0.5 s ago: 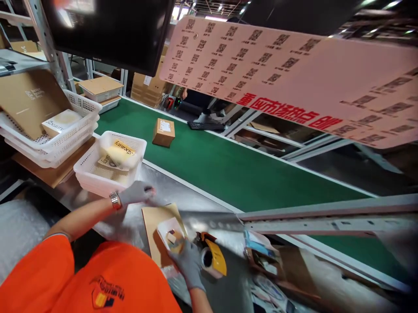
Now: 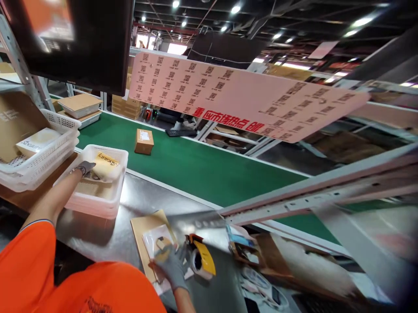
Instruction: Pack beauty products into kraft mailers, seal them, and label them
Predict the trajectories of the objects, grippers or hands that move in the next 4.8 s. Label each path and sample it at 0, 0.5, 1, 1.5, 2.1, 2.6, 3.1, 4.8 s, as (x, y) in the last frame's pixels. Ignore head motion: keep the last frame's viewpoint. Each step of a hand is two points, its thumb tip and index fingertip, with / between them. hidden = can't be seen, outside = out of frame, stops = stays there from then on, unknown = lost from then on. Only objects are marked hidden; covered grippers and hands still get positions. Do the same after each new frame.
white sachet with gold circle: (159, 243) (164, 251) (164, 251) (164, 251) (161, 243) (157, 242) (151, 242) (167, 270)
cream-yellow Sbeauty packet: (107, 164) (111, 160) (160, 229) (155, 256) (150, 221) (144, 230) (139, 233) (160, 273)
kraft paper mailer: (152, 238) (152, 238) (152, 238) (152, 238) (152, 238) (134, 223) (132, 224) (141, 232)
right hand: (155, 258)/(170, 243) (177, 248)/(179, 241) (167, 232)/(163, 229) (179, 241)/(180, 237) (157, 246)/(172, 236) (147, 258)/(169, 236) (147, 262)/(164, 236) (174, 291)/(177, 269)

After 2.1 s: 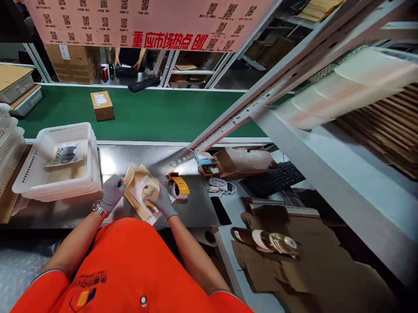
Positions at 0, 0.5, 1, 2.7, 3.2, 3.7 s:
white sachet with gold circle: (148, 192) (146, 192) (141, 194) (157, 208) (161, 205) (154, 200)
cream-yellow Sbeauty packet: (129, 181) (131, 189) (129, 193) (151, 213) (150, 212) (145, 213)
kraft paper mailer: (139, 190) (121, 187) (121, 189) (130, 192) stops
left hand: (124, 181)/(122, 185) (127, 188)/(126, 192) (126, 189)/(125, 184) (152, 202)/(147, 207) (146, 201)/(145, 199) (143, 200)/(144, 202)
right hand: (145, 196)/(155, 183) (141, 207)/(154, 184) (142, 210)/(150, 185) (164, 219)/(164, 204) unknown

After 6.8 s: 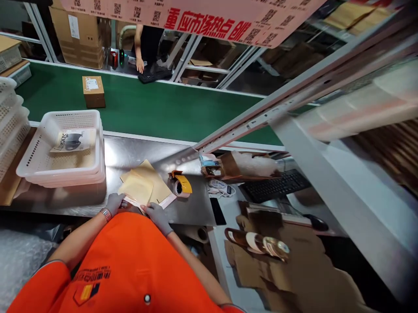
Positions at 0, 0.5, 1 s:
white sachet with gold circle: hidden (141, 204) (150, 205)

